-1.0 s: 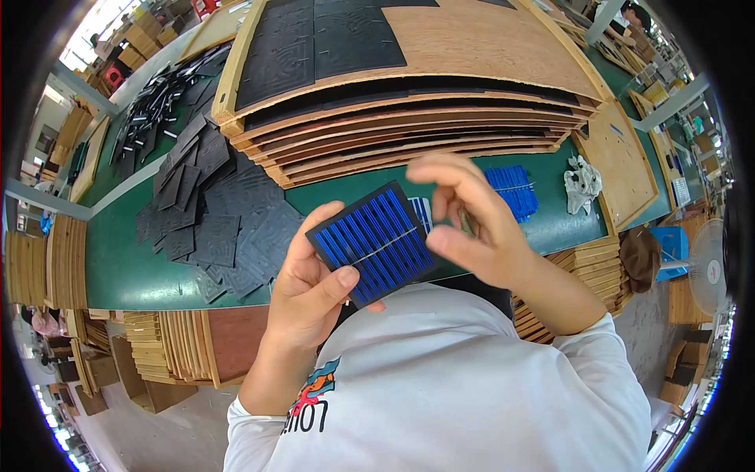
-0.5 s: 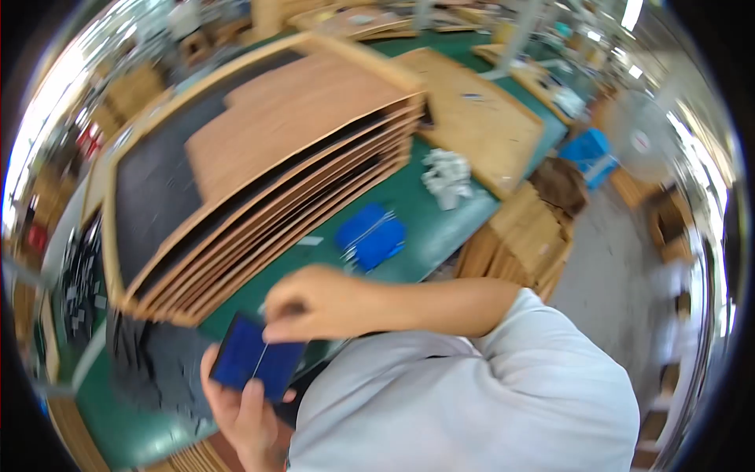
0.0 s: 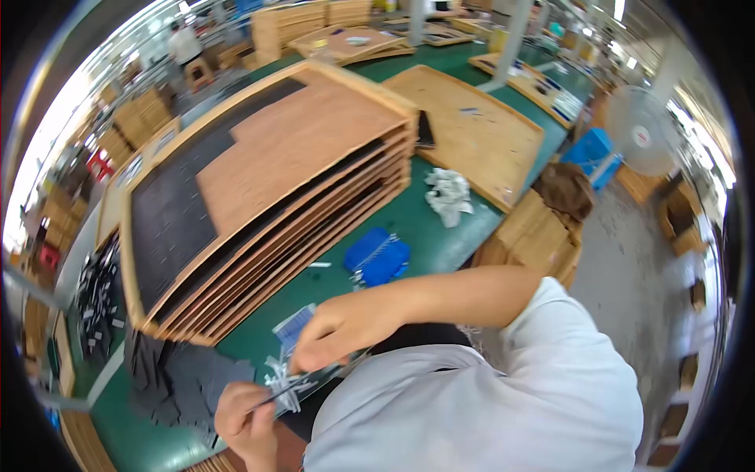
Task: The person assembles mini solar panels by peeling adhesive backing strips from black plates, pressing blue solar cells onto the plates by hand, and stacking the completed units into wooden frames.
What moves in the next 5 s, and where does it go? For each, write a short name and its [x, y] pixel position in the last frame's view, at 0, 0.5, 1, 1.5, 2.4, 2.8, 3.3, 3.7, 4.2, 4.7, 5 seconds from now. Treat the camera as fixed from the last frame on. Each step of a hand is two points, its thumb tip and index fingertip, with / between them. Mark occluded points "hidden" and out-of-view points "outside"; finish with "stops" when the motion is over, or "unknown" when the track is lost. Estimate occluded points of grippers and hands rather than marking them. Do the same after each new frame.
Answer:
black plate with blue solar cell attached: [289, 387] [218, 155] [203, 157] [215, 166] stops
black square backing plate: hidden hidden [215, 382] [225, 383] [227, 371] [245, 389] [224, 394] [265, 395] [223, 387] [240, 380] [258, 373]
blue striped solar cell: [296, 327] [296, 327] [296, 327] [296, 327] [296, 327] [296, 327] [296, 327] [296, 327] [298, 340] [278, 347] [264, 367]
white adhesive backing strip: hidden hidden hidden hidden [213, 372] [229, 374] hidden hidden hidden hidden hidden
white adhesive backing strip: hidden hidden hidden hidden [252, 374] [260, 404] [346, 406] [314, 416] hidden hidden hidden
small flat black tool: hidden hidden hidden hidden [282, 332] [311, 367] [338, 395] [325, 374] [323, 337] [313, 352] [304, 369]
left hand: [275, 400]/[267, 398] [249, 397]/[201, 349] [223, 388]/[210, 377] [245, 400]/[207, 371] [220, 434]/[207, 341] [190, 405]/[235, 347] [181, 405]/[200, 358] [224, 413]/[241, 372] [186, 406]/[186, 373] [200, 388]/[215, 357] [203, 380]/[235, 345]
right hand: [312, 378]/[303, 365] [245, 163]/[225, 142] [228, 150]/[209, 142] [276, 360]/[258, 326] [252, 354]/[257, 348] [262, 367]/[243, 343] [342, 397]/[315, 387] [305, 396]/[318, 398] [322, 355]/[283, 328] [305, 364]/[254, 340] [295, 382]/[242, 357]

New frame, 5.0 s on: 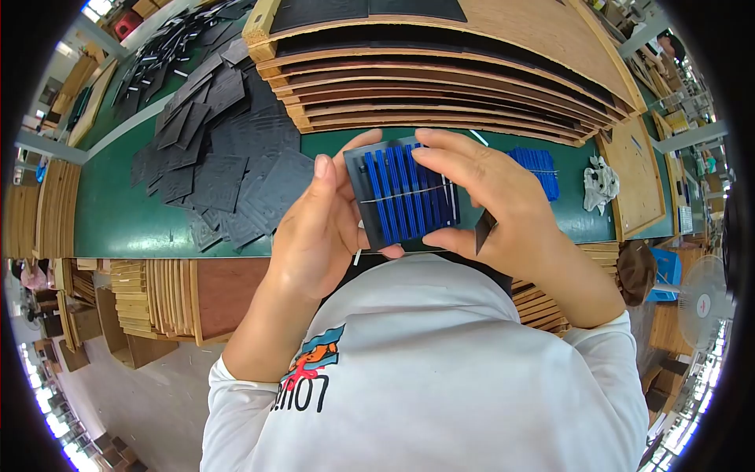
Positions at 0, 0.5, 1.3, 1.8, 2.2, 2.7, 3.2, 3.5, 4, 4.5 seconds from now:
black square backing plate: [396, 194] [400, 196] [409, 204] [410, 203] [411, 202] [412, 195] [421, 206] [430, 214] [432, 208] [436, 216]
blue striped solar cell: [408, 192] [405, 195] [407, 203] [407, 203] [407, 201] [402, 197] [413, 208] [420, 215] [421, 208] [431, 214]
small flat black tool: [484, 230] [482, 234] [492, 232] [495, 232] [498, 231] [528, 205] [532, 199] [540, 203] [533, 179] hidden
left hand: [314, 150]/[375, 141] [316, 152]/[376, 144] [320, 163]/[384, 148] [319, 160]/[386, 146] [322, 158]/[386, 142] [330, 171]/[377, 142] [387, 220]/[385, 151] [394, 234]/[393, 156] [412, 235]/[401, 154] [389, 243]/[374, 218]
right hand: [433, 236]/[418, 157] [429, 240]/[415, 154] [436, 257]/[420, 146] [438, 256]/[425, 144] [439, 255]/[427, 140] [466, 238]/[471, 115] [482, 195]/[476, 210] [491, 205]/[479, 216] [465, 203]/[501, 128] [480, 225]/[500, 219]

